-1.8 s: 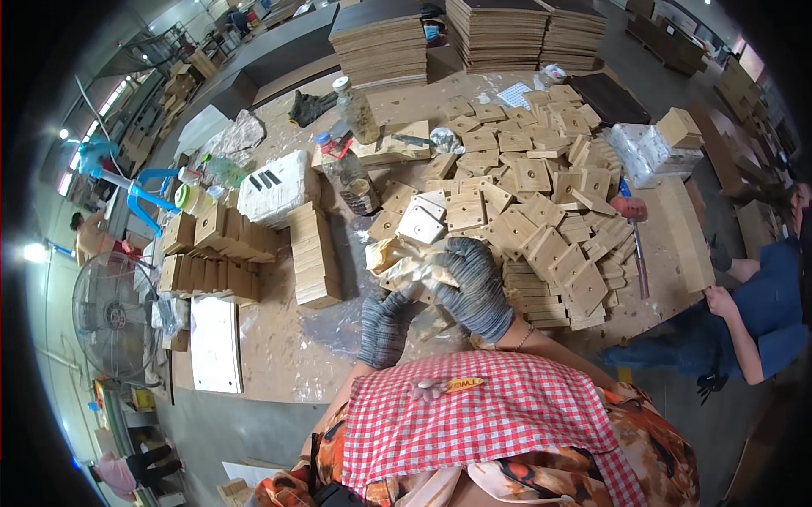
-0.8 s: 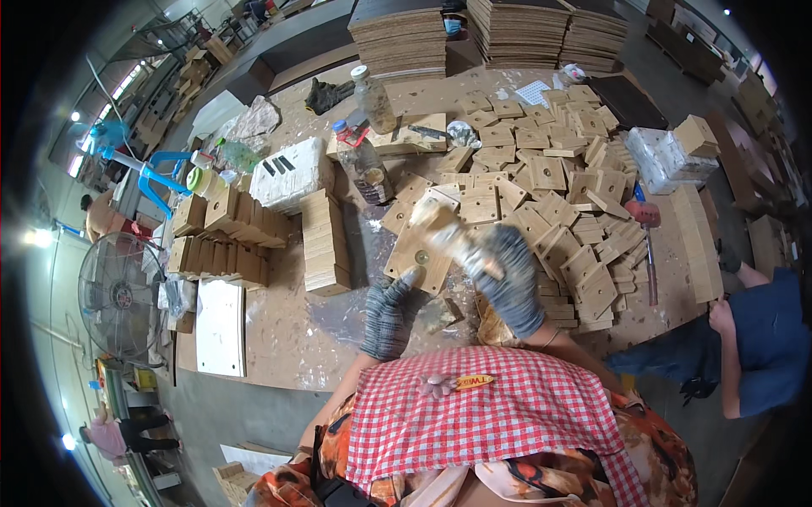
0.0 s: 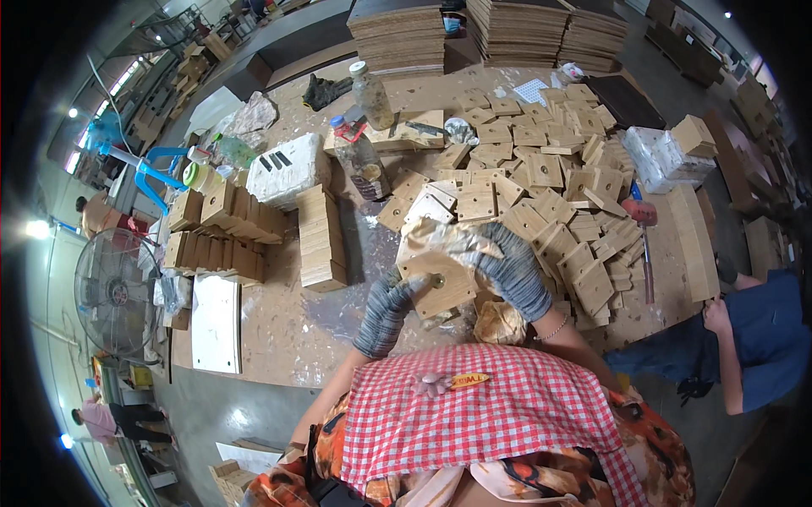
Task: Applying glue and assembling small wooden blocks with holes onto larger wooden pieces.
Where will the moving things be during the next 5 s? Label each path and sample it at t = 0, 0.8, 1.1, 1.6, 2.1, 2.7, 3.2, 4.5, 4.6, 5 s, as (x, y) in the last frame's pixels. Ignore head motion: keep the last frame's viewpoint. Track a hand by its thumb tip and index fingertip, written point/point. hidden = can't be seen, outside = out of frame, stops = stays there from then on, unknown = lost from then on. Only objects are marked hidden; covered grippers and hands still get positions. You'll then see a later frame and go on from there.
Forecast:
small wooden block with holes: (438, 281) (441, 268) (430, 274) (429, 266) (441, 260) (446, 260) (457, 266) (427, 225) (425, 240) (419, 244)
stained cream rag: (454, 246) (473, 213) (417, 255) (429, 246) (467, 225) (489, 214) (481, 224) (434, 247) (451, 219) (445, 231)
left hand: (422, 279)/(431, 270) (434, 279)/(430, 262) (434, 289)/(424, 279) (434, 286)/(424, 260) (436, 291)/(428, 255) (440, 286)/(431, 252) (422, 252)/(439, 255) (408, 250)/(406, 235) (408, 250)/(406, 237) (410, 259)/(404, 243)
right hand: (466, 255)/(469, 236) (486, 230)/(487, 218) (437, 268)/(445, 245) (443, 263)/(453, 245) (471, 233)/(482, 224) (501, 230)/(501, 223) (484, 250)/(485, 228) (462, 269)/(461, 247) (473, 244)/(476, 222) (456, 266)/(465, 246)

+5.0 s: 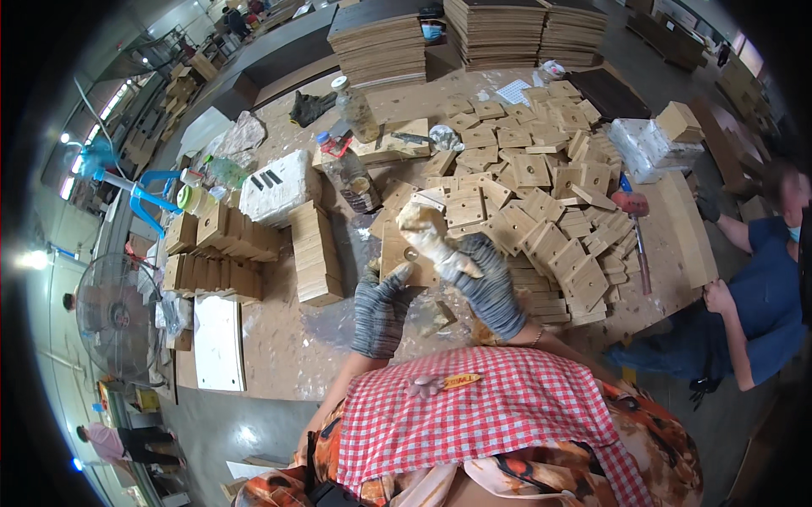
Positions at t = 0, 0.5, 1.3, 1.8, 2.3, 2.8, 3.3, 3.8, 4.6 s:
small wooden block with holes: (409, 253) (393, 285) (392, 279) (394, 278) (400, 281) (410, 282) (412, 278) (430, 276) (375, 268)
stained cream rag: (433, 238) (403, 262) (429, 247) (414, 247) (410, 246) (431, 254) (444, 242) (425, 248) (431, 246)
small worn piece of sandpaper: (435, 317) (435, 317) (435, 317) (435, 317) (435, 317) (435, 317) (435, 317) (435, 317) (421, 287)
left hand: (401, 269)/(395, 254) (393, 280)/(392, 263) (385, 284)/(381, 265) (390, 281)/(388, 264) (397, 282)/(394, 264) (410, 285)/(402, 265) (412, 287)/(401, 268) (428, 301)/(424, 265) (391, 274)/(357, 254)
right hand: (446, 273)/(453, 252) (427, 288)/(430, 260) (440, 263)/(445, 248) (431, 266)/(437, 250) (427, 268)/(432, 249) (441, 274)/(447, 253) (452, 264)/(462, 233) (449, 288)/(446, 255) (423, 313)/(426, 284)

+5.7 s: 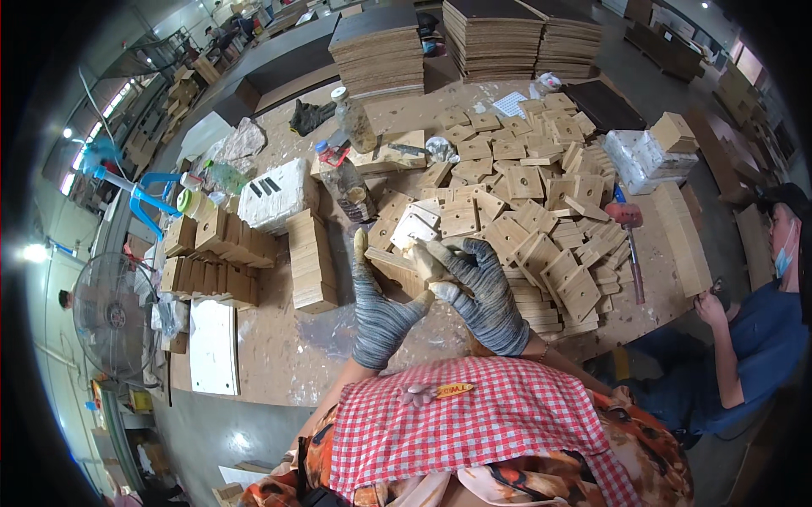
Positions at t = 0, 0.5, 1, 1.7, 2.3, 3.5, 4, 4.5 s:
small wooden block with holes: (395, 271) (402, 273) (400, 273) (409, 281) (402, 282) (419, 289) (431, 281) (430, 283)
small worn piece of sandpaper: (429, 264) (434, 255) (430, 259) (454, 252) (424, 264) (434, 260) (440, 274) (441, 279)
left hand: (433, 291)/(361, 230) (435, 298)/(369, 234) (436, 299)/(367, 241) (432, 303)/(388, 250) (431, 306)/(385, 247) (436, 310)/(412, 250) (442, 320)/(421, 262) (445, 319)/(417, 247)
right hand: (436, 288)/(437, 246) (448, 277)/(446, 237) (449, 283)/(443, 239) (462, 283)/(459, 245) (445, 288)/(442, 255) (447, 275)/(445, 250) (477, 289)/(464, 256) (460, 297)/(455, 268)

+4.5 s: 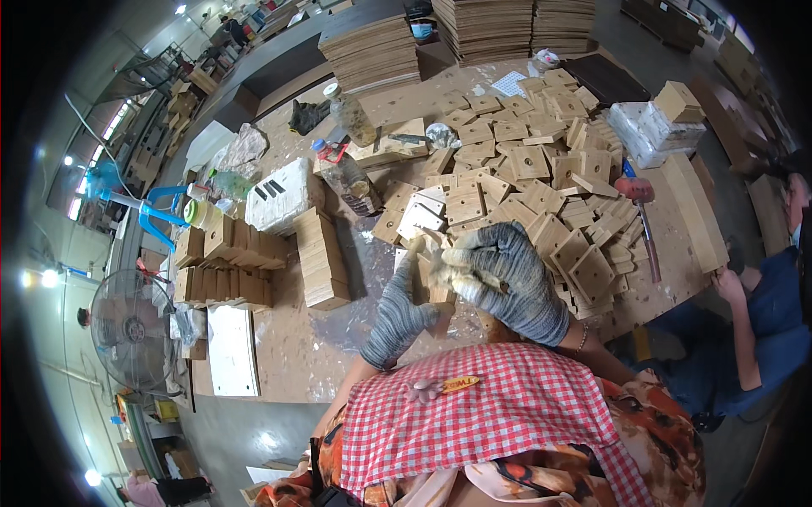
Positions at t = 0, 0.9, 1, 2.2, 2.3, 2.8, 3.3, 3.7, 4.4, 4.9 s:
small wooden block with holes: (435, 274) (422, 277) (422, 277) (423, 289) (422, 289) (420, 274) (422, 265) (425, 263) (422, 251) (435, 294)
small worn piece of sandpaper: (445, 269) (444, 268) (441, 271) (490, 238) (469, 251) (476, 234) (444, 267) (483, 240) (495, 237) (463, 249)
left hand: (452, 310)/(420, 238) (438, 327)/(413, 233) (440, 327)/(415, 232) (413, 291)/(414, 263) (412, 290)/(411, 263) (395, 259)/(416, 258) (403, 259)/(415, 259) (401, 264)/(416, 258) (418, 272)/(421, 264) (436, 308)/(430, 282)
right hand: (464, 286)/(456, 257) (474, 298)/(468, 262) (469, 308)/(463, 271) (514, 250)/(496, 222) (502, 269)/(488, 238) (501, 251)/(491, 225) (465, 293)/(459, 263) (503, 256)/(500, 229) (515, 248)/(493, 232) (490, 251)/(461, 241)

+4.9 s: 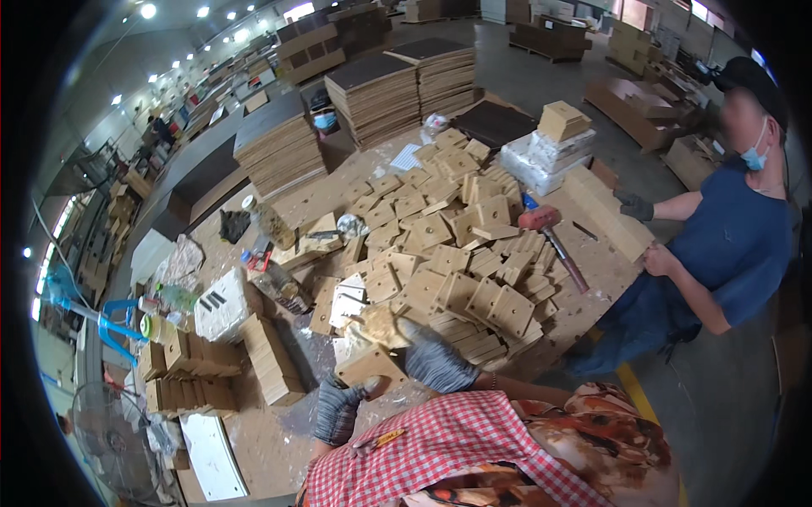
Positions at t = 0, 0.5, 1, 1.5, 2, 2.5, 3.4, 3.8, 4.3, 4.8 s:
small wooden block with holes: (370, 370) (374, 370) (362, 370) (391, 374) (383, 385) (381, 395) (393, 392) (380, 402) (384, 390) (356, 412)
stained cream rag: (349, 342) (349, 342) (349, 342) (349, 342) (349, 342) (349, 342) (349, 342) (349, 342) (349, 342) (374, 354)
small worn piece of sandpaper: (381, 327) (384, 332) (444, 331) (434, 369) (421, 379) (416, 394) (428, 380) (408, 381) (419, 383) hidden
left hand: (373, 382)/(364, 361) (390, 391)/(380, 369) (368, 381)/(360, 355) (392, 379)/(393, 360) (382, 393)/(384, 373) (378, 400)/(384, 382) (374, 388)/(397, 388) (362, 395)/(385, 396) (368, 387)/(389, 389) (342, 410)/(360, 408)
right hand: (404, 323)/(379, 320) (402, 344)/(388, 324) (470, 320)/(434, 314) (451, 388)/(448, 359) (444, 393)/(436, 367) (441, 408)/(431, 383) (453, 389)/(430, 366) (425, 392)/(410, 357) (436, 395)/(419, 359) (423, 398)/(409, 368)

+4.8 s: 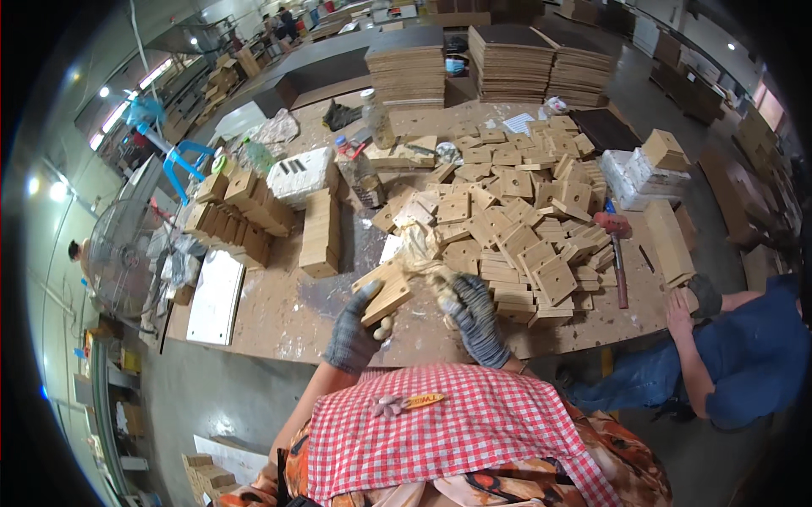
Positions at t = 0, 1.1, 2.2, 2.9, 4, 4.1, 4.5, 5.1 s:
small wooden block with holes: (382, 292) (417, 305) (391, 294) (412, 249) (383, 259) (388, 261) (380, 264) (372, 239)
stained cream rag: (422, 253) (438, 270) (423, 267) (474, 260) (431, 258) (434, 258) (384, 233) (413, 259)
left hand: (371, 281)/(386, 291) (407, 310)/(412, 307) (366, 327)/(380, 250) (399, 292)/(395, 221) (363, 247)/(385, 257) (371, 257)/(384, 262) (378, 270)/(384, 267) (362, 245)/(370, 240)
right hand: (448, 304)/(449, 274) (452, 317)/(455, 295) (434, 316)/(442, 296) (492, 273)/(487, 260) (465, 299)/(480, 284) (471, 292)/(482, 281) (380, 253)/(385, 241) (386, 270)/(383, 261)

